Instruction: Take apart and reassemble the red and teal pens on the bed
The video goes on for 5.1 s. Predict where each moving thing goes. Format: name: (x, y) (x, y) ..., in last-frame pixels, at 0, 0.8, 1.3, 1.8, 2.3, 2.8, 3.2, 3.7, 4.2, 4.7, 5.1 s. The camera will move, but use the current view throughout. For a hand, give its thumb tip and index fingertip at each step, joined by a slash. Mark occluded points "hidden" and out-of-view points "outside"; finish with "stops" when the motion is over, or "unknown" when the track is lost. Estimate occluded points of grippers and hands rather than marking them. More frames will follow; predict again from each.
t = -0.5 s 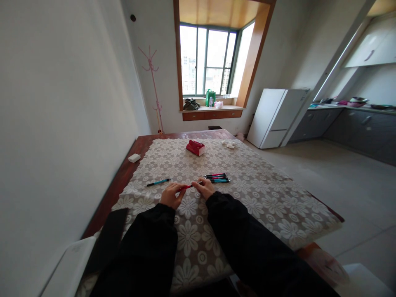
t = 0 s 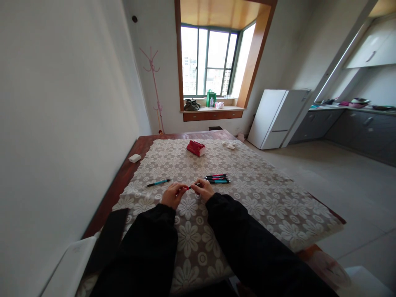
left hand: (186, 189)/(188, 188) (185, 188)/(186, 186) (186, 190)/(187, 188) (186, 189)/(187, 186) (180, 184)/(179, 187) (175, 182)/(176, 191) (173, 181)/(173, 193) (172, 182)/(170, 194) (170, 181)/(170, 194) stops
right hand: (191, 185)/(195, 188) (191, 184)/(193, 188) (191, 186)/(196, 195) (195, 182)/(198, 193) (200, 178)/(203, 189) (201, 177)/(202, 188) (197, 180)/(198, 187) (196, 180)/(200, 192) (194, 183)/(194, 185) (192, 186)/(195, 193) (193, 184)/(194, 191)

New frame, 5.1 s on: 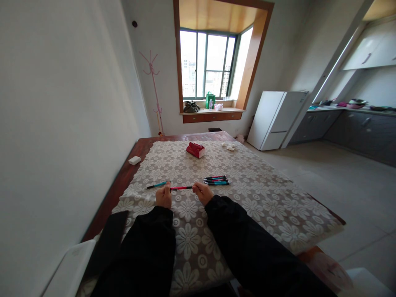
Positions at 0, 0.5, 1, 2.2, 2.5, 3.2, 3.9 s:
red pen: (181, 188) (181, 189) (182, 191) (179, 193) (186, 190) (214, 177) hidden
left hand: (169, 183)/(169, 196) (168, 184)/(167, 197) (173, 186)/(169, 197) (187, 192)/(185, 201) (185, 190)/(180, 198) (180, 190)/(179, 193) (165, 192)/(166, 181)
right hand: (193, 186)/(194, 193) (192, 189)/(193, 194) (190, 191)/(189, 193) (188, 193)/(191, 202) (194, 189)/(192, 190) (221, 181)/(217, 180) (215, 186)/(209, 179)

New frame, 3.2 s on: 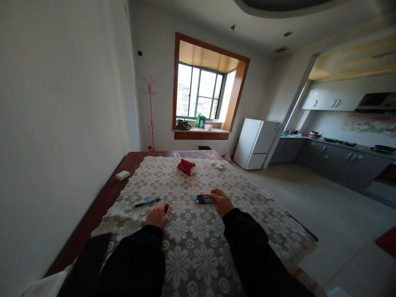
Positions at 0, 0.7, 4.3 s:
red pen: (205, 196) hidden (213, 204)
left hand: (171, 209)/(169, 213) (155, 211)/(156, 199) unknown
right hand: (212, 199)/(208, 198) (206, 205)/(200, 197) unknown

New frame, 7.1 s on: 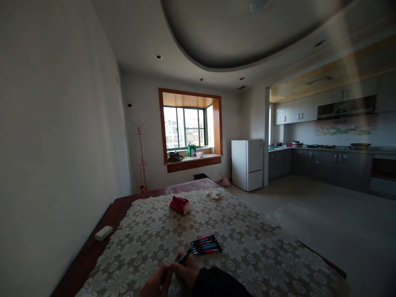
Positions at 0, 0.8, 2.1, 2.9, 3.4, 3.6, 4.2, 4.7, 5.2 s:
teal pen: (183, 258) (184, 250) (192, 241) (190, 242) (184, 253) (185, 263) (187, 272) (186, 256) (186, 257)
black pen grip section: hidden (163, 273) (160, 274) (160, 272) (160, 272) (159, 273) (154, 282) hidden hidden
left hand: (170, 271)/(172, 276) (166, 269)/(169, 267) (160, 278)/(166, 271) (161, 276)/(167, 271) (159, 279)/(166, 271) (156, 282)/(164, 267) outside (174, 279)/(175, 278) (161, 291)/(171, 275)
right hand: (171, 263)/(176, 267) (177, 255)/(178, 254) (183, 248)/(185, 247) (182, 247)/(183, 247) (178, 263)/(176, 262) (176, 257)/(175, 266) (183, 245)/(181, 257) (179, 251)/(179, 258) (178, 252)/(182, 268)

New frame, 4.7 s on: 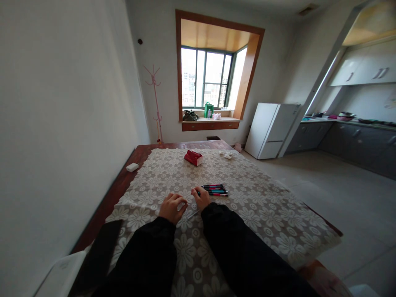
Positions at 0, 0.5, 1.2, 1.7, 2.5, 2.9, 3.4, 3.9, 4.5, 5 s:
teal pen: (198, 193) (198, 194) (194, 195) (192, 195) (187, 195) (185, 195) (189, 192) (188, 194) (189, 193) (192, 190)
left hand: (188, 205)/(188, 204) (178, 209)/(185, 202) (184, 207)/(186, 205) (182, 202)/(184, 200) (181, 197)/(182, 196) (180, 196)/(180, 194) (177, 204)/(181, 199) (179, 204)/(181, 201) stops
right hand: (193, 189)/(192, 194) (192, 189)/(194, 200) (194, 188)/(193, 194) (194, 188)/(194, 192) (191, 191)/(191, 193) (187, 198)/(186, 195) (189, 196)/(190, 191) (189, 199)/(187, 194) (191, 197)/(188, 193) (193, 194)/(191, 191)

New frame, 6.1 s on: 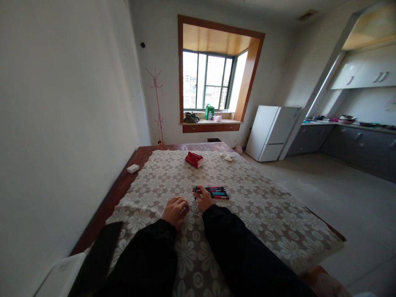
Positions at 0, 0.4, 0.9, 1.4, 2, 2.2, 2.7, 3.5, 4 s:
teal pen: (196, 191) (196, 190) (194, 193) (190, 196) (188, 198) stops
thin pen ink refill: (178, 207) (169, 201) (168, 200) (175, 198) (179, 199) stops
left hand: (187, 210)/(189, 211) (173, 197)/(174, 196) (171, 197)/(172, 196) (177, 199)/(179, 198) (178, 201)/(181, 200) (178, 201)/(181, 199) (179, 202)/(182, 200) stops
right hand: (196, 193)/(193, 190) (198, 194)/(193, 190) (197, 195)/(191, 193) (194, 198)/(189, 196) (193, 200)/(187, 198) (191, 200)/(186, 199) (193, 202)/(186, 200) (192, 202)/(187, 200) (188, 201)/(185, 200)

